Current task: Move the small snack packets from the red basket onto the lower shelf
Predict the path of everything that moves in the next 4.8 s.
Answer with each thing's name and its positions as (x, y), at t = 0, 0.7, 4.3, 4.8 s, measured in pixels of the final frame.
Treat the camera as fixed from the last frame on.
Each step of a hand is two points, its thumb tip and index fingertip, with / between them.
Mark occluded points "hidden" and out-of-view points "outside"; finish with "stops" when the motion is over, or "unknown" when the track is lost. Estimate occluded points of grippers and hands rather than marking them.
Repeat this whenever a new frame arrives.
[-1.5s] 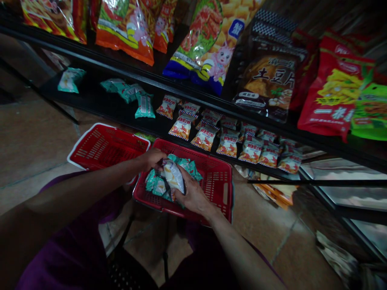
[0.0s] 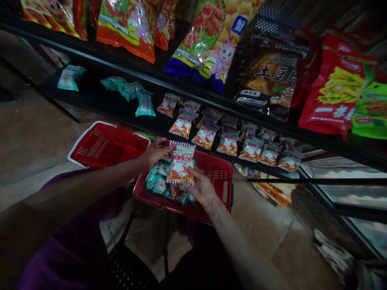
white and orange snack packet: (181, 164) (182, 160) (168, 110) (170, 110)
left hand: (173, 148)/(171, 144) (181, 166)/(178, 165) (165, 105)/(167, 103) (167, 107)/(170, 106)

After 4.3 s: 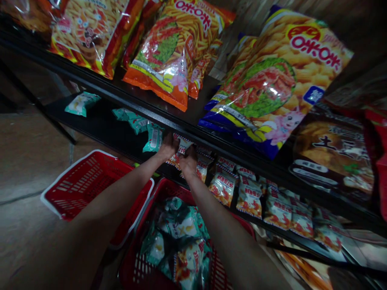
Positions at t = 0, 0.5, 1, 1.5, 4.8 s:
white and orange snack packet: (180, 151) (181, 150) (181, 150) (181, 151) (176, 162)
white and orange snack packet: (189, 261) (189, 261) (189, 261) (189, 261) (178, 266)
left hand: (177, 145)/(179, 143) (179, 147)/(182, 146) (179, 146)/(180, 146) (180, 145)/(180, 143) (172, 265)/(172, 263)

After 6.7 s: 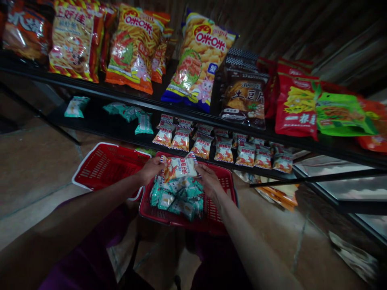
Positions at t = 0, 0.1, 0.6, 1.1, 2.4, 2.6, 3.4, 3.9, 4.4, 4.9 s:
white and orange snack packet: (180, 168) (180, 169) (182, 174) (187, 173) (196, 180) (196, 180) (197, 184) (192, 191) (184, 188) (186, 162)
left hand: (170, 164)/(168, 164) (170, 165)/(169, 164) (173, 167)/(171, 167) (176, 164)/(172, 167) (183, 181)/(180, 185) (184, 182)/(180, 186) (185, 198)/(179, 198) (191, 182)/(192, 183) unknown
right hand: (194, 164)/(195, 166) (194, 164)/(194, 165) (197, 166)/(199, 166) (203, 166)/(203, 167) (210, 161)/(210, 167) (211, 161)/(209, 166) (206, 163)/(204, 165) (193, 168)/(191, 171) (194, 166)/(194, 162) (196, 182)/(198, 179)

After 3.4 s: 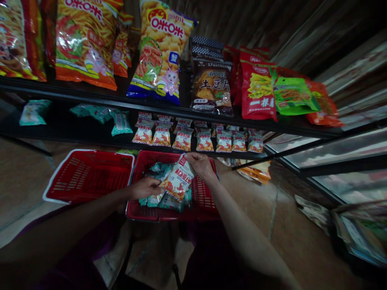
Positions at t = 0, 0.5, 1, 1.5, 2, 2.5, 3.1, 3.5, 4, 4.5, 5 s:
white and orange snack packet: (178, 178) (173, 186) (166, 184) (166, 158) (166, 161) (166, 162) (164, 162) (163, 162) (164, 165) (165, 166) (161, 171)
left hand: (166, 194)/(162, 195) (171, 177)/(173, 178) unknown
right hand: (185, 156)/(184, 159) (173, 163)/(172, 166) (174, 161)/(174, 157) (178, 176)/(180, 172) (171, 175)/(174, 175) (168, 176)/(171, 175) (166, 178)/(170, 177) (171, 171)/(175, 173) (170, 173)/(171, 175) (168, 176)/(170, 175) (168, 182)/(173, 179)

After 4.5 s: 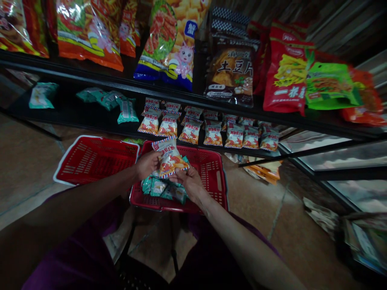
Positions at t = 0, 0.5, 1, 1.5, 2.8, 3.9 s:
white and orange snack packet: (171, 157) (166, 162) (164, 162) (167, 163) stops
left hand: (164, 154)/(165, 154) (157, 144)/(158, 144) (158, 146)/(156, 147) (155, 144)/(151, 146) (157, 148)/(155, 148) (156, 144)/(158, 148)
right hand: (174, 168)/(176, 167) (173, 174)/(178, 171) (182, 165)/(183, 169) (184, 165)/(187, 168) (185, 164)/(188, 167) (168, 182)/(164, 183)

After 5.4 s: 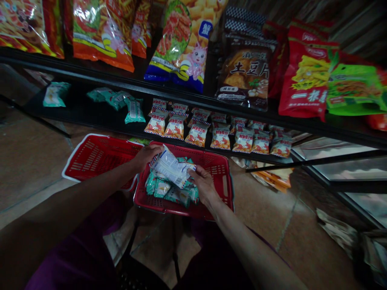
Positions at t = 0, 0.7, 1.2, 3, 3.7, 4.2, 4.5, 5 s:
white and orange snack packet: (173, 168) (171, 166) (172, 163) (176, 159) (175, 159) (173, 160) (173, 161) (171, 165)
left hand: (163, 151)/(165, 151) (159, 148)/(157, 152) (160, 145)/(158, 150) (163, 151)/(161, 154) (159, 151)/(159, 152) (160, 151)/(156, 151) (160, 151)/(157, 151) (162, 154)/(161, 155)
right hand: (187, 169)/(188, 169) (191, 164)/(189, 167) (192, 164)/(187, 163) (183, 171)/(185, 171) (185, 171)/(192, 159) (185, 171)/(189, 157) (184, 173)/(185, 161) (184, 176)/(179, 159)

